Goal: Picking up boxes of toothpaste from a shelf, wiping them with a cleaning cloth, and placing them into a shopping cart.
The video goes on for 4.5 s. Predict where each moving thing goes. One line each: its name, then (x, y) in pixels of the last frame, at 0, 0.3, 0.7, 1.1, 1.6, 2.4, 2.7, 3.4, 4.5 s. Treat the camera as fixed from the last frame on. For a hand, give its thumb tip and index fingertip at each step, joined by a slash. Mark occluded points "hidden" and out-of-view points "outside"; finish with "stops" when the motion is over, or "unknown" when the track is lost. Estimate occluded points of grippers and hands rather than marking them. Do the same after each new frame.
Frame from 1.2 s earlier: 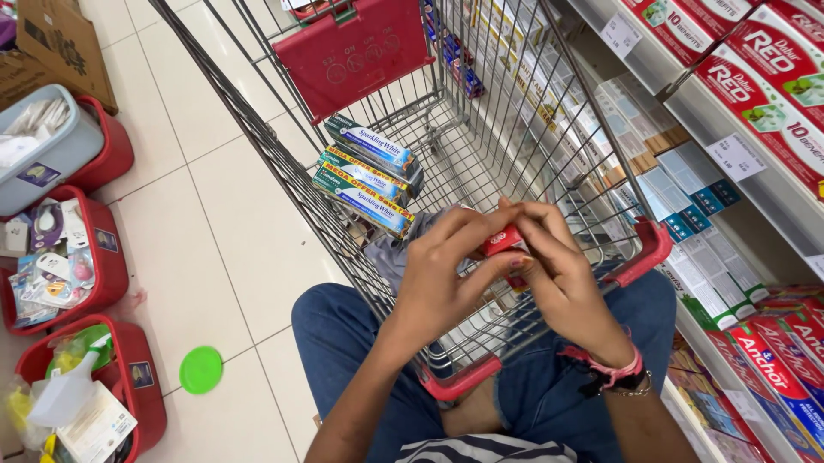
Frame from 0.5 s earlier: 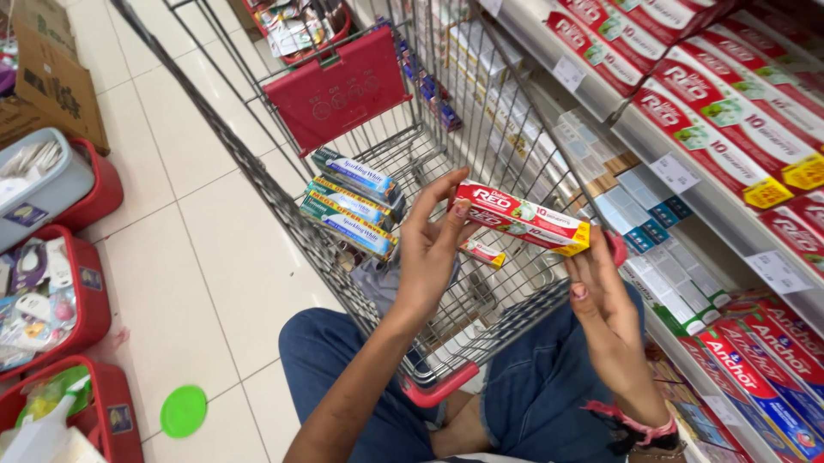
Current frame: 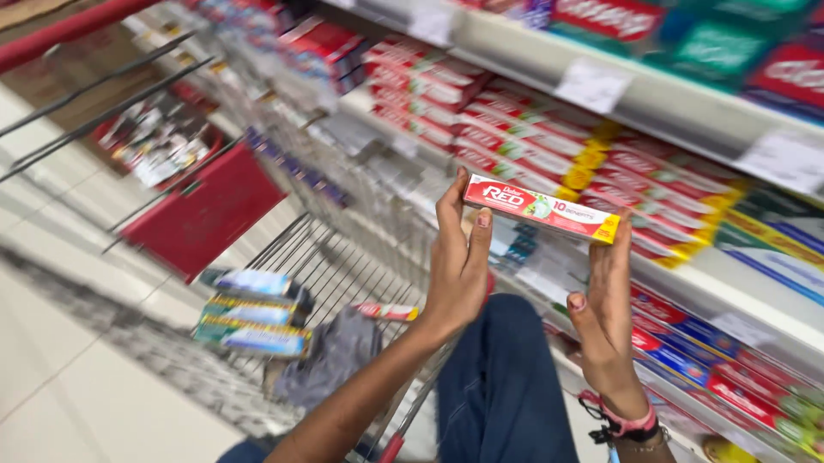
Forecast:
Dabur Red toothpaste box: (541, 210) (647, 197) (703, 184) (696, 177) (682, 178) hidden hidden hidden hidden
Dabur Red toothpaste box: (386, 311) (386, 311) (386, 311) (386, 311) (386, 311) (386, 311) (383, 326) (377, 356) (340, 321)
grey dotted cleaning cloth: (328, 358) (328, 358) (328, 358) (328, 358) (328, 358) (328, 358) (328, 358) (328, 358) (281, 289)
left hand: (484, 212)/(461, 175) (574, 195)/(561, 155) (631, 175)/(621, 147) (637, 179)/(612, 145) (627, 187)/(602, 142) (307, 290)/(284, 260) (280, 307)/(245, 282) (279, 315)/(252, 306) (242, 326)/(220, 307)
right hand: (569, 290)/(629, 215) (694, 285)/(745, 217) (764, 258)/(799, 205) (755, 251)/(784, 202) (763, 250)/(779, 198) (373, 316)/(363, 309) (350, 337)/(341, 330) (364, 358)/(358, 346) (343, 338)/(331, 307)

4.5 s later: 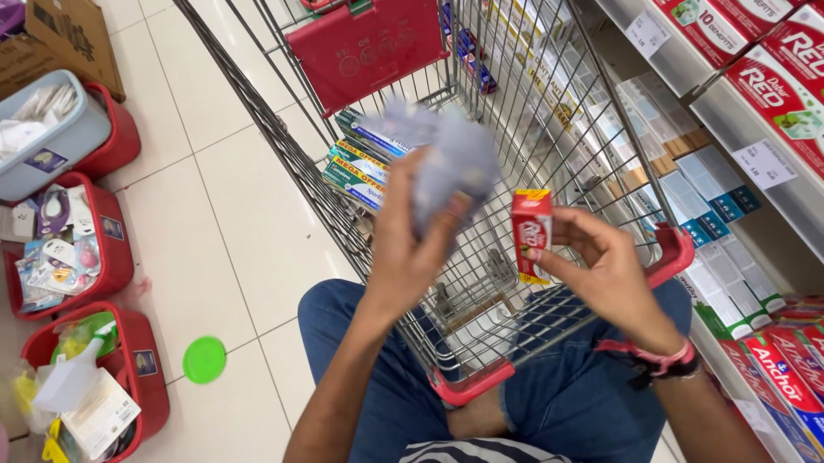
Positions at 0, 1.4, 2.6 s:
grey dotted cleaning cloth: (440, 161) (582, 211) (579, 236)
left hand: (468, 203)/(448, 167) (564, 259)/(567, 192) (558, 294)/(555, 207)
right hand: (535, 259)/(534, 218) (554, 263)/(580, 194) (601, 242)/(594, 208)

